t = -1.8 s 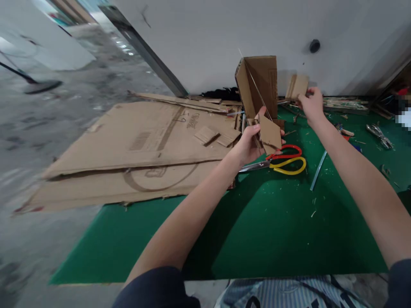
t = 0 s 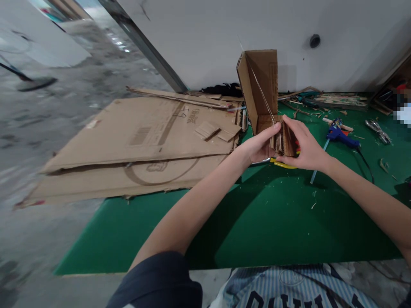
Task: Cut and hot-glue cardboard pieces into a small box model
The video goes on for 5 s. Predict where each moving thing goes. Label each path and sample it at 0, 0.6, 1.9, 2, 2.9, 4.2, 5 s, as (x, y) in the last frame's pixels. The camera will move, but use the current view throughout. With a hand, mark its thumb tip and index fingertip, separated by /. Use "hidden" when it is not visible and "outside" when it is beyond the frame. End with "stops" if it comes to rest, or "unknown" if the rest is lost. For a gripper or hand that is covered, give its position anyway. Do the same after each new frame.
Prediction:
stack of small cardboard pieces: (283, 139) (283, 134) (284, 129) (283, 134) (279, 129) (289, 130) (285, 136)
left hand: (280, 123)/(290, 133) (279, 122)/(289, 128) (280, 122)/(285, 116) (282, 128)/(286, 125) (284, 133)/(284, 108) (284, 136)/(284, 109) (286, 134)/(294, 105)
right hand: (276, 162)/(276, 116) (279, 156)/(285, 109) (286, 151)/(282, 110) (287, 153)/(279, 114) (285, 153)/(283, 106) (280, 157)/(286, 105) (272, 160)/(284, 106)

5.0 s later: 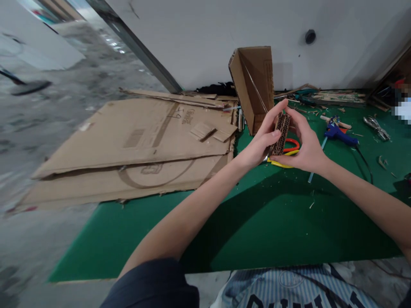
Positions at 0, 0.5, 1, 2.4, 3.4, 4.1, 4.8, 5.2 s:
stack of small cardboard pieces: (281, 134) (281, 139) (282, 136) (284, 141) (293, 129) (273, 120) (275, 125) (275, 128)
left hand: (280, 132)/(290, 103) (287, 145)/(289, 103) (289, 142)/(293, 130) (293, 147)/(294, 133) (287, 127)/(294, 137) (277, 116)/(276, 106) (277, 120)/(278, 119) (278, 124)/(268, 112)
right hand: (268, 160)/(278, 104) (272, 163)/(276, 112) (276, 162)/(275, 111) (281, 156)/(278, 123) (279, 157)/(284, 109) (281, 140)/(281, 104) (280, 142)/(277, 112) (279, 143)/(278, 112)

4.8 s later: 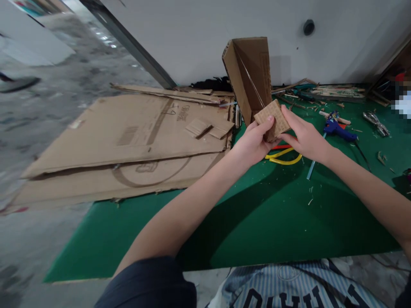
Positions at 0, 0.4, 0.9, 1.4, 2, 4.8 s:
stack of small cardboard pieces: (272, 121) (273, 123) (292, 112) (296, 117) (301, 116) (318, 92)
left hand: (274, 116)/(275, 115) (276, 120)/(265, 107) (293, 121)/(290, 108) (295, 125)/(291, 97) (290, 125)/(296, 106) (317, 102)/(315, 86)
right hand: (278, 138)/(274, 107) (277, 140)/(276, 107) (300, 117)/(290, 102) (302, 120)/(293, 107) (300, 121)/(299, 106) (327, 87)/(318, 72)

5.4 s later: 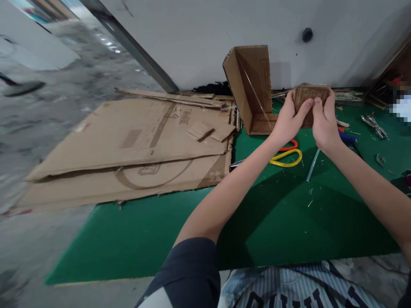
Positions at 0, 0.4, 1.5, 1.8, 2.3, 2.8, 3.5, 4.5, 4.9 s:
stack of small cardboard pieces: (311, 101) (300, 99) (294, 98) (292, 98) (291, 102) (267, 70) hidden (249, 75) (251, 77)
red and yellow handled scissors: (280, 156) (280, 156) (280, 156) (280, 156) (280, 156) (271, 154) (311, 111) (289, 125) (290, 124)
left hand: (312, 98)/(305, 95) (294, 99)/(290, 93) (283, 76)/(293, 85) (283, 77)/(289, 89) (284, 81)/(286, 94) (232, 36)/(264, 60) unknown
right hand: (317, 100)/(316, 77) (301, 107)/(303, 88) (302, 106)/(298, 87) (299, 107)/(297, 83) (294, 112)/(298, 85) (280, 159)/(275, 150) (287, 123)/(291, 134) (275, 136)/(286, 133) (277, 136)/(289, 133)

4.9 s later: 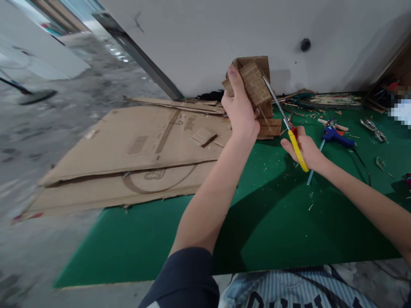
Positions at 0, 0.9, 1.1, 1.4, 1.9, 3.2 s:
stack of small cardboard pieces: (252, 86) (257, 87) (260, 89) (263, 91) (266, 92) (269, 94)
left hand: (222, 54)/(242, 88) (236, 56)/(250, 88) unknown
right hand: (277, 141)/(290, 138) (279, 136)/(290, 140) (278, 136)/(289, 138) (282, 132)/(288, 141) (276, 135)/(286, 137) unknown

